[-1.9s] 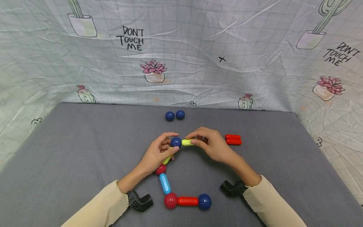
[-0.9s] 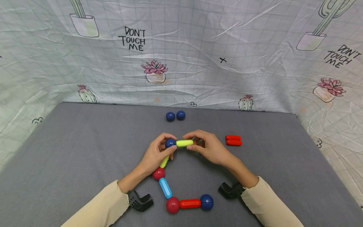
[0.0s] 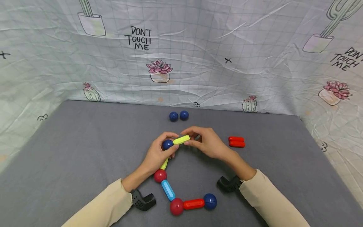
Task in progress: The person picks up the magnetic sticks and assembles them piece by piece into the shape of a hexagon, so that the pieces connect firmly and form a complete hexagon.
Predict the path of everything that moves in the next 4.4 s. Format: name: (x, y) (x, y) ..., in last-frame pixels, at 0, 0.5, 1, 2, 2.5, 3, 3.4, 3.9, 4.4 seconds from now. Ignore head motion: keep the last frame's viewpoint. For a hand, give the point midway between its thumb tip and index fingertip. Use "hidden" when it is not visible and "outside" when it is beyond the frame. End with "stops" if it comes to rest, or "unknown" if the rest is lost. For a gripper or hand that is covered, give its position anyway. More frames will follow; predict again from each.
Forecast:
yellow magnetic stick: (181, 140) (175, 134) (179, 137) (178, 137) (179, 138) (178, 140) (177, 144) (173, 141) (174, 142)
yellow magnetic stick: (164, 163) (164, 160) (164, 160) (164, 161) (164, 161) (164, 163) (164, 171) stops
light blue magnetic stick: (168, 190) (169, 188) (168, 189) (168, 189) (169, 190) (170, 194) (174, 203) stops
red magnetic stick: (194, 204) (194, 203) (194, 203) (193, 204) (194, 204) (196, 207) (201, 212) (200, 208) (201, 209)
blue magnetic ball: (184, 115) (184, 115) (184, 115) (196, 130) (193, 133) (190, 134) (187, 137) (182, 133) (183, 134)
blue magnetic ball: (167, 144) (162, 142) (165, 143) (165, 144) (165, 144) (165, 146) (167, 157) hidden hidden
blue magnetic ball: (210, 201) (210, 201) (210, 200) (210, 202) (210, 202) (212, 203) (216, 206) (215, 201) (215, 201)
red magnetic ball: (161, 176) (161, 173) (161, 174) (161, 175) (161, 175) (162, 178) (163, 188) stops
red magnetic ball: (177, 206) (177, 204) (176, 205) (177, 206) (176, 207) (179, 210) (185, 219) stops
right hand: (183, 139) (187, 120) (182, 118) (194, 131) (190, 135) (188, 135) (186, 136) (204, 142) (209, 197)

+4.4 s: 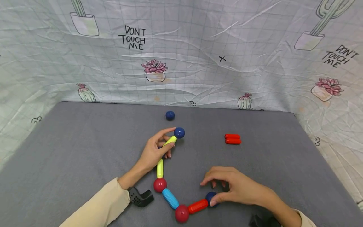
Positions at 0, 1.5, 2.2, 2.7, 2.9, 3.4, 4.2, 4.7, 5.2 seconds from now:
yellow magnetic stick: (170, 141) (172, 143) (170, 142) (169, 146) (169, 146) (169, 146) (168, 147) (164, 151) (162, 153)
yellow magnetic stick: (160, 168) (169, 169) (169, 169) (169, 172) (169, 171) (169, 171) (168, 172) (168, 176) (168, 178)
light blue magnetic stick: (171, 199) (192, 183) (192, 183) (193, 185) (193, 184) (193, 184) (193, 185) (195, 186) (195, 187)
red magnetic stick: (198, 206) (210, 169) stops
red magnetic stick: (233, 141) (233, 141) (232, 143) (231, 141) (224, 137) (200, 134) (188, 134) (180, 134) (176, 133)
blue magnetic ball: (179, 133) (178, 133) (177, 133) (175, 135) (176, 135) (175, 135) (174, 135) (168, 137) (164, 138)
blue magnetic ball: hidden (164, 158) (164, 158) (162, 160) (163, 160) (162, 160) (162, 161) (159, 165) (158, 167)
blue magnetic ball: (212, 198) (213, 157) stops
red magnetic ball: (160, 185) (176, 184) (176, 183) (177, 185) (177, 185) (177, 185) (177, 186) (179, 188) (180, 190)
red magnetic ball: (182, 214) (208, 184) stops
right hand: (205, 195) (222, 148) (233, 145) (230, 142) (223, 138) (200, 136) (186, 135) (179, 134) (176, 133)

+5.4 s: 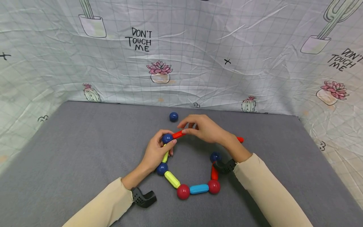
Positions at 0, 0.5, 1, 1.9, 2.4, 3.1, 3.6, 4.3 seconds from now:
blue magnetic ball: (174, 117) (174, 117) (174, 117) (183, 120) (190, 124) (198, 129) (199, 132) (195, 134)
right hand: (180, 130) (175, 115) (173, 116) (181, 121) (186, 127) (193, 133) (193, 135) (189, 136)

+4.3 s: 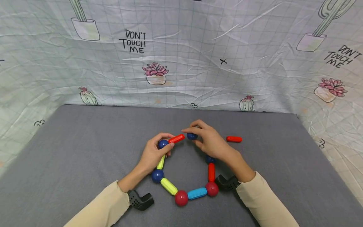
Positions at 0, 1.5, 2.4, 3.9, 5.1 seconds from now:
red magnetic stick: (234, 139) (234, 139) (234, 139) (206, 144) (200, 148)
right hand: (186, 137) (198, 137) (231, 140) (202, 143) (196, 146)

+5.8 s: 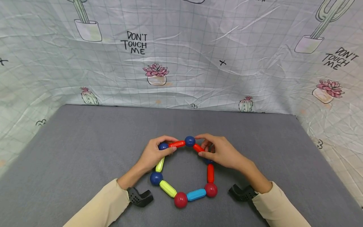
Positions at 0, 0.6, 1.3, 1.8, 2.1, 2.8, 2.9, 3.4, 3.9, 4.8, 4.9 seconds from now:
yellow magnetic stick: (160, 163) (163, 159) (170, 146) stops
yellow magnetic stick: (168, 189) (169, 183) (169, 170) (172, 172) (171, 173) (170, 172) stops
light blue magnetic stick: (196, 195) (196, 192) (193, 184) (195, 185) (193, 185) (192, 184) stops
red magnetic stick: (177, 144) (181, 142) (187, 138) stops
red magnetic stick: (200, 149) (202, 148) (206, 146) stops
blue magnetic ball: (163, 147) (168, 144) (175, 137) stops
blue magnetic ball: (190, 141) (194, 140) (199, 138) stops
blue magnetic ball: (156, 178) (159, 171) (163, 160) (165, 159) (166, 159) (165, 157) stops
blue magnetic ball: (209, 161) (211, 161) (216, 158) (219, 157) (218, 156) (219, 156) (219, 156) (220, 157) (220, 156) (218, 156) (217, 156)
red magnetic ball: (180, 200) (180, 195) (178, 184) (180, 184) (177, 186) (176, 186) stops
red magnetic ball: (211, 190) (211, 189) (208, 184) (211, 186) (208, 183) (206, 183) stops
left hand: (176, 145) (174, 144) (177, 138) (170, 155) (170, 155) (168, 151) (168, 151) (168, 151) (168, 150) (173, 153) (173, 153)
right hand: (196, 148) (199, 146) (204, 143) (211, 154) (210, 153) (207, 155) stops

